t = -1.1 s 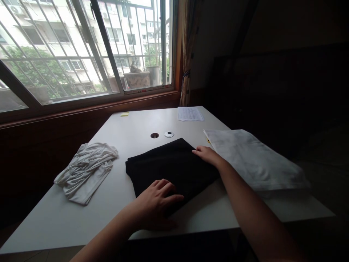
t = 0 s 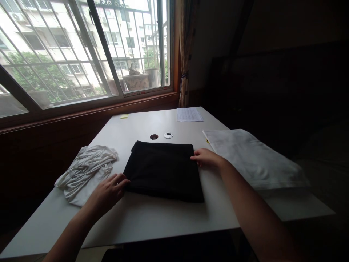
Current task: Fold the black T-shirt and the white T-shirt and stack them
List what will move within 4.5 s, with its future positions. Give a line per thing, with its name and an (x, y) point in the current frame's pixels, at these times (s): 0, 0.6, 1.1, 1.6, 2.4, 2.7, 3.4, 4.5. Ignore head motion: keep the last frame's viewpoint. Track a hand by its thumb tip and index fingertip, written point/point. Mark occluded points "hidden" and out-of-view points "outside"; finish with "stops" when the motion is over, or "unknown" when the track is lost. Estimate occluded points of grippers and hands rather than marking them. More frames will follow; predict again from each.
black T-shirt: (164, 170) (165, 189) (167, 182) (160, 192) (163, 187) (162, 187) (164, 185) (240, 144)
left hand: (122, 188)/(130, 185) (149, 197)/(153, 193) (147, 169)/(147, 158) (133, 196)/(136, 173) (148, 157)/(139, 148) (146, 157)/(137, 146) (148, 165)/(140, 147) (225, 147)/(206, 136)
right hand: (190, 158)/(195, 161) (195, 168)/(201, 168) (192, 150)/(191, 148) (185, 155)/(190, 144) (181, 151)/(184, 139) (178, 161)/(179, 141) (183, 164)/(182, 140) (261, 140)/(266, 134)

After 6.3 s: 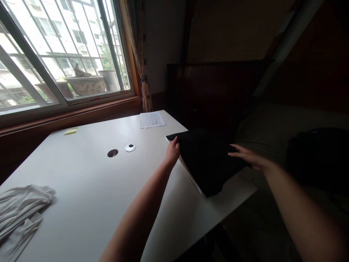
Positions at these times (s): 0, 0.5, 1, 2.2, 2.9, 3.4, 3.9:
left hand: (181, 142)/(178, 136) (185, 155)/(178, 142) (197, 171)/(195, 161) (199, 203)/(208, 187) (185, 224)/(191, 228) (67, 195)/(67, 185) unknown
right hand: (228, 153)/(226, 147) (229, 155)/(226, 149) (229, 157)/(224, 148) (191, 136)/(192, 133) (172, 155)/(171, 144) (168, 171)/(163, 169) (167, 173)/(163, 175)

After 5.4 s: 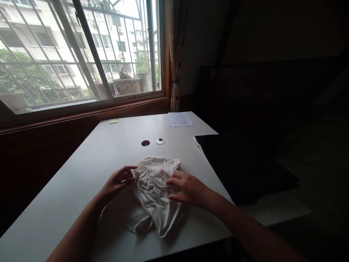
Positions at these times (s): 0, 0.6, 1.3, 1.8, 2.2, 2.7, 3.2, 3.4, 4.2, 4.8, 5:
white T-shirt: (153, 195) (151, 193) (153, 192) (153, 194) (152, 204) (152, 204) hidden (131, 221) (140, 204) (153, 185) (148, 173)
left hand: (133, 178)/(136, 169) (129, 178)/(133, 170) (135, 180)/(140, 173) (142, 181)/(146, 173) (143, 190)/(144, 192) (143, 183)/(145, 183) (128, 169)/(125, 168) (128, 169)/(126, 169) (132, 173)/(134, 165) (141, 184)/(144, 183) (120, 167)/(123, 166)
right hand: (171, 196)/(167, 184) (192, 163)/(192, 162) (188, 165)/(185, 158) (186, 178)/(181, 180) (193, 184)/(193, 186) (190, 195)/(191, 193) (161, 222)/(156, 217) (155, 176)/(151, 174) (150, 148)/(155, 149) (187, 123)/(194, 125) (195, 121)/(203, 123)

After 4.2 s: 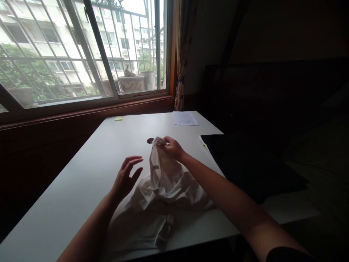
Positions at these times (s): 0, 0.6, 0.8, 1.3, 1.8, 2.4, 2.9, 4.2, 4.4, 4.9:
white T-shirt: (161, 196) (168, 179) (165, 167) (168, 167) (172, 172) (165, 191) (168, 191) (173, 207) (182, 227) (165, 195)
left hand: (141, 169)/(143, 161) (149, 180)/(152, 180) (129, 163)/(131, 162) (163, 186)/(175, 178) (165, 181)/(168, 182) (109, 175)/(110, 171) (142, 208)/(145, 187) (146, 214)/(157, 204) (137, 254)/(148, 235) (120, 155)/(117, 142)
right hand: (158, 145)/(163, 146) (196, 122)/(203, 123) (205, 119)/(213, 122) (202, 131)/(210, 131) (214, 140)/(221, 141) (217, 169)/(212, 159) (208, 201)/(197, 182) (213, 181)/(214, 189) (219, 187)/(219, 196) (204, 126)/(201, 130)

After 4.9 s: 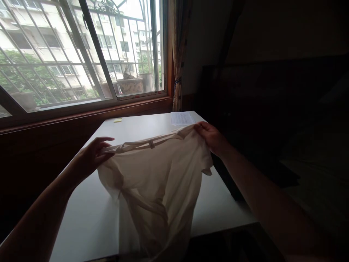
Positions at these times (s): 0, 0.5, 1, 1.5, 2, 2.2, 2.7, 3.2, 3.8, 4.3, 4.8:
white T-shirt: (156, 191) (147, 183) (147, 187) (146, 183) (146, 180) (146, 181) (148, 180) (148, 181) (149, 183) (151, 179) (149, 179)
left hand: (115, 154)/(113, 142) (110, 143)/(111, 140) (112, 148)/(113, 148) (113, 144)/(114, 148) (112, 144)/(109, 146) (111, 147)/(109, 148) (134, 153)/(134, 155) (135, 148)/(134, 143) (134, 153)/(134, 148) (137, 146)/(136, 141) (129, 149)/(131, 145)
right hand: (194, 125)/(193, 129) (179, 123)/(179, 124) (170, 144)/(168, 142) (164, 154)/(164, 150) (180, 146)/(177, 144) (185, 143)/(183, 144) (167, 150)/(165, 148) (165, 153)/(165, 145) (166, 146)/(163, 145) (165, 142)/(164, 137) unknown

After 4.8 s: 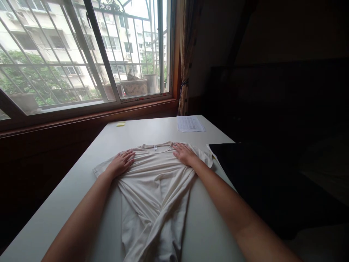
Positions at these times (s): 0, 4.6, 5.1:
white T-shirt: (155, 195) (161, 218) (159, 210)
left hand: (133, 160)/(135, 154) (105, 261)/(109, 255) (100, 186)/(97, 187)

